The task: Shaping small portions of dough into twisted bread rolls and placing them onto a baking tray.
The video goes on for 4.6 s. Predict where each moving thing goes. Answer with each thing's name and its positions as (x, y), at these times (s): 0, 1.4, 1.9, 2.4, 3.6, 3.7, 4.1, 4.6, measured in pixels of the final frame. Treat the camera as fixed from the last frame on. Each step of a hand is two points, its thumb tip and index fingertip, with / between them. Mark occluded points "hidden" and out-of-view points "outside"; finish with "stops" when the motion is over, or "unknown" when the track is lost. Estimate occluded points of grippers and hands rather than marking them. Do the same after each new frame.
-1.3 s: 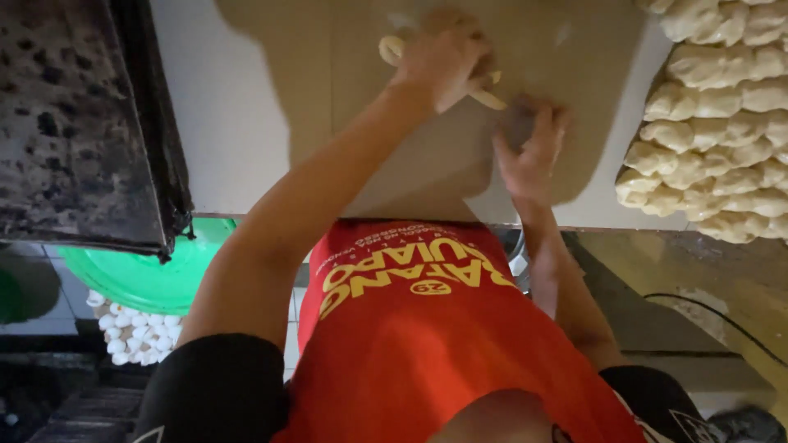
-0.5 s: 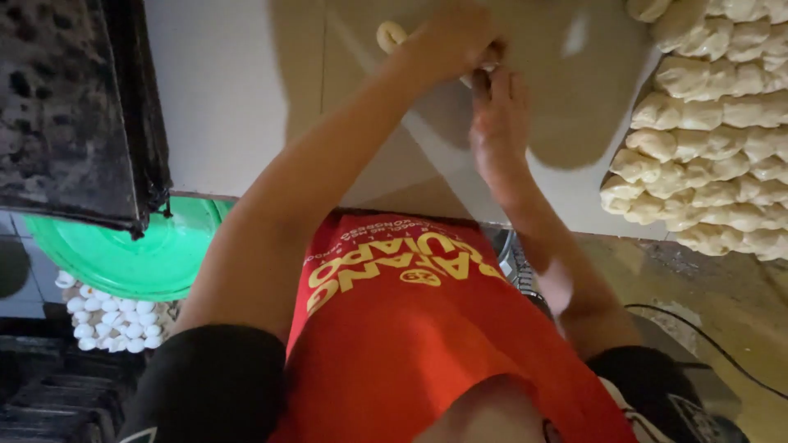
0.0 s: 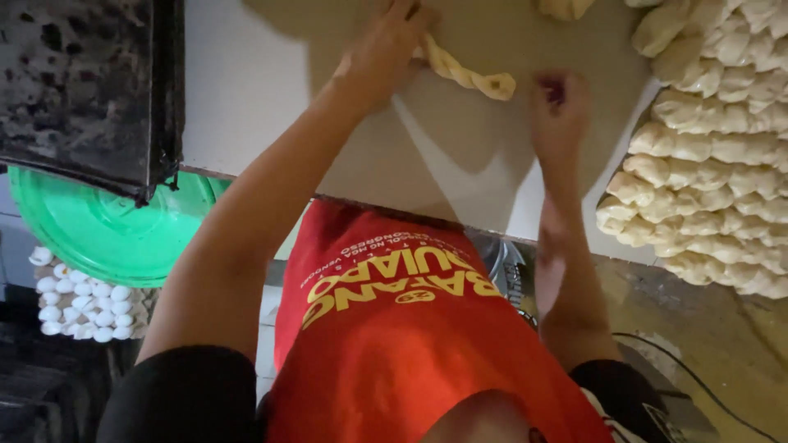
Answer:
pale dough piece: (456, 70) outside outside outside hidden hidden hidden hidden
pale dough piece: hidden hidden (626, 203) hidden (476, 110) (483, 111) (480, 104) (443, 150)
left hand: (419, 62)/(432, 22) outside outside (174, 81)/(201, 73) (492, 79)/(485, 45) unknown
right hand: (537, 89)/(537, 79) (84, 114)/(66, 97) (608, 196)/(649, 211) (535, 47)/(564, 40) (451, 111)/(499, 58) (464, 110)/(505, 55) (472, 107)/(507, 82) (492, 174)/(492, 165)

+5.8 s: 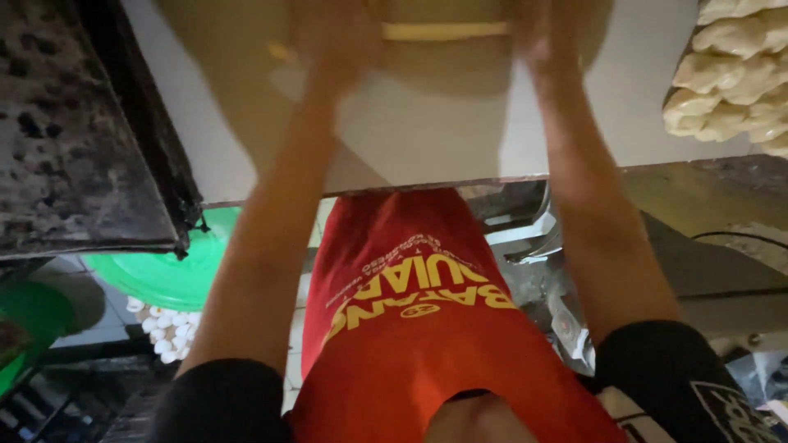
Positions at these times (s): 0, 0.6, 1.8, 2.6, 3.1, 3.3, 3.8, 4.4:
pale dough piece: (431, 31) (439, 37) (431, 33) (422, 77) (442, 107) (446, 27) (429, 80) (440, 100)
right hand: (540, 23)/(535, 11) (541, 49)/(586, 14) unknown

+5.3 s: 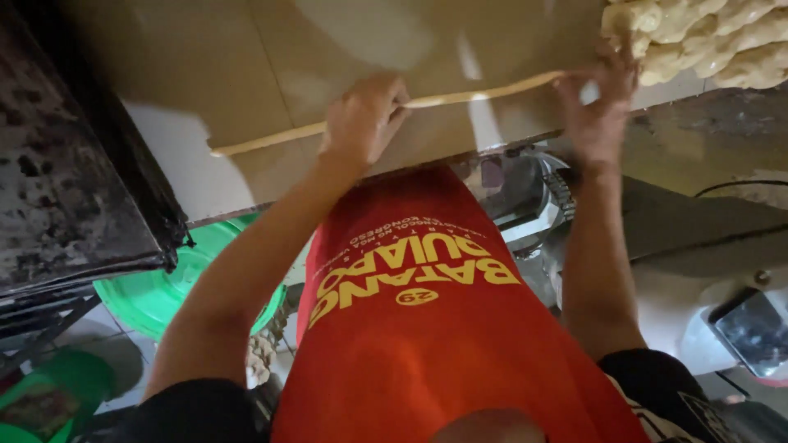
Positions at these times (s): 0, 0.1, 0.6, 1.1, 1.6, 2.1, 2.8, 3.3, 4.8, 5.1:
pale dough piece: (419, 103) (419, 111) (372, 112) (342, 118) (350, 57) (363, 39) outside outside outside outside
left hand: (408, 115)/(399, 109) (408, 133)/(403, 111) (347, 135)/(332, 128) (307, 111)/(294, 113) outside outside outside outside unknown
right hand: (562, 67)/(566, 82) (591, 61)/(602, 60) (497, 70)/(503, 58) (373, 139)/(365, 88) (377, 25)/outside (376, 87)/(387, 32) (451, 14)/(460, 6) (440, 18)/outside outside outside

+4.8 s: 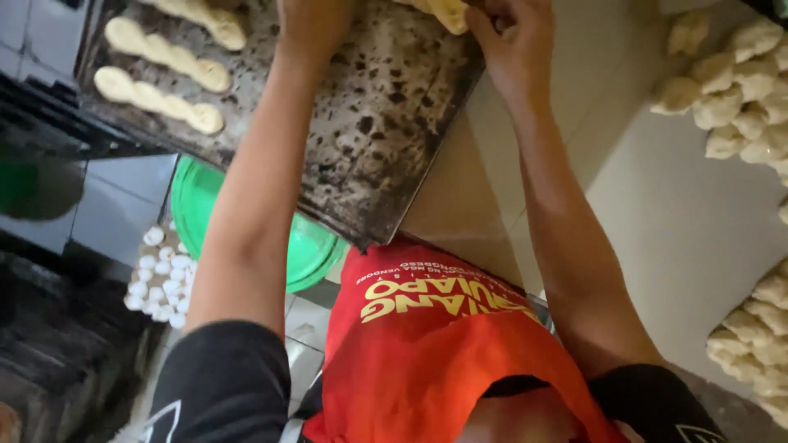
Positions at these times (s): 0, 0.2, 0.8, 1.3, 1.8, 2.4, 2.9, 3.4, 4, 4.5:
pale dough piece: (437, 9) (444, 28) hidden hidden hidden hidden hidden hidden hidden hidden
pale dough piece: hidden hidden (741, 341) (668, 323) (653, 264) (638, 206) (587, 255) (592, 263) (591, 209) (607, 202)
right hand: (481, 18)/(488, 14) (577, 160)/(575, 147) (724, 339)/(758, 370) (666, 358)/(674, 362) unknown

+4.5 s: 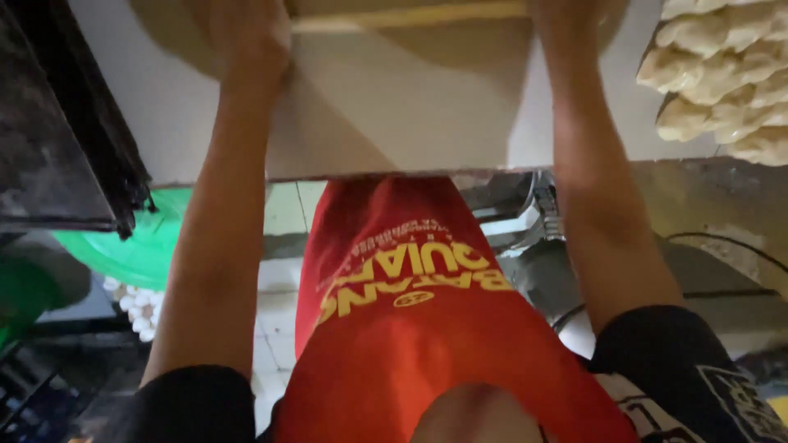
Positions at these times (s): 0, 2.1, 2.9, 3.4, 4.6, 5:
pale dough piece: (412, 17) (399, 41) (403, 124) (406, 142) (532, 164) (394, 119)
left hand: (274, 11)/outside (237, 2)/(218, 10) (370, 126)/(342, 81) (268, 126)/(222, 93) (463, 221)/(451, 193) (339, 132)/(330, 136)

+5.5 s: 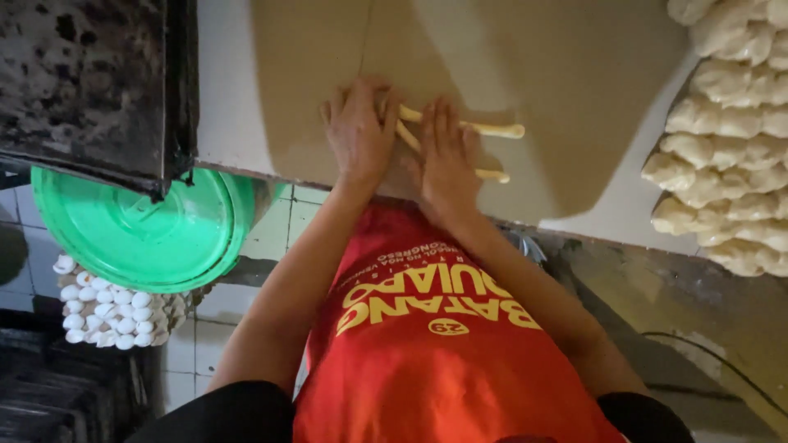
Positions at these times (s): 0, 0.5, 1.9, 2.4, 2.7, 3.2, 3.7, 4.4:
pale dough piece: (416, 126) (449, 76) (506, 20) (520, 30) (507, 11) outside outside hidden
left hand: (396, 93)/(386, 89) outside (554, 29)/(544, 31) (509, 7)/outside (456, 11)/outside outside outside outside
right hand: (411, 149)/(434, 103) (449, 111)/(478, 67) (569, 33)/(573, 30) (565, 65)/(552, 32) (611, 45)/(602, 30) (482, 8)/(496, 5) outside (660, 181)/(687, 173)

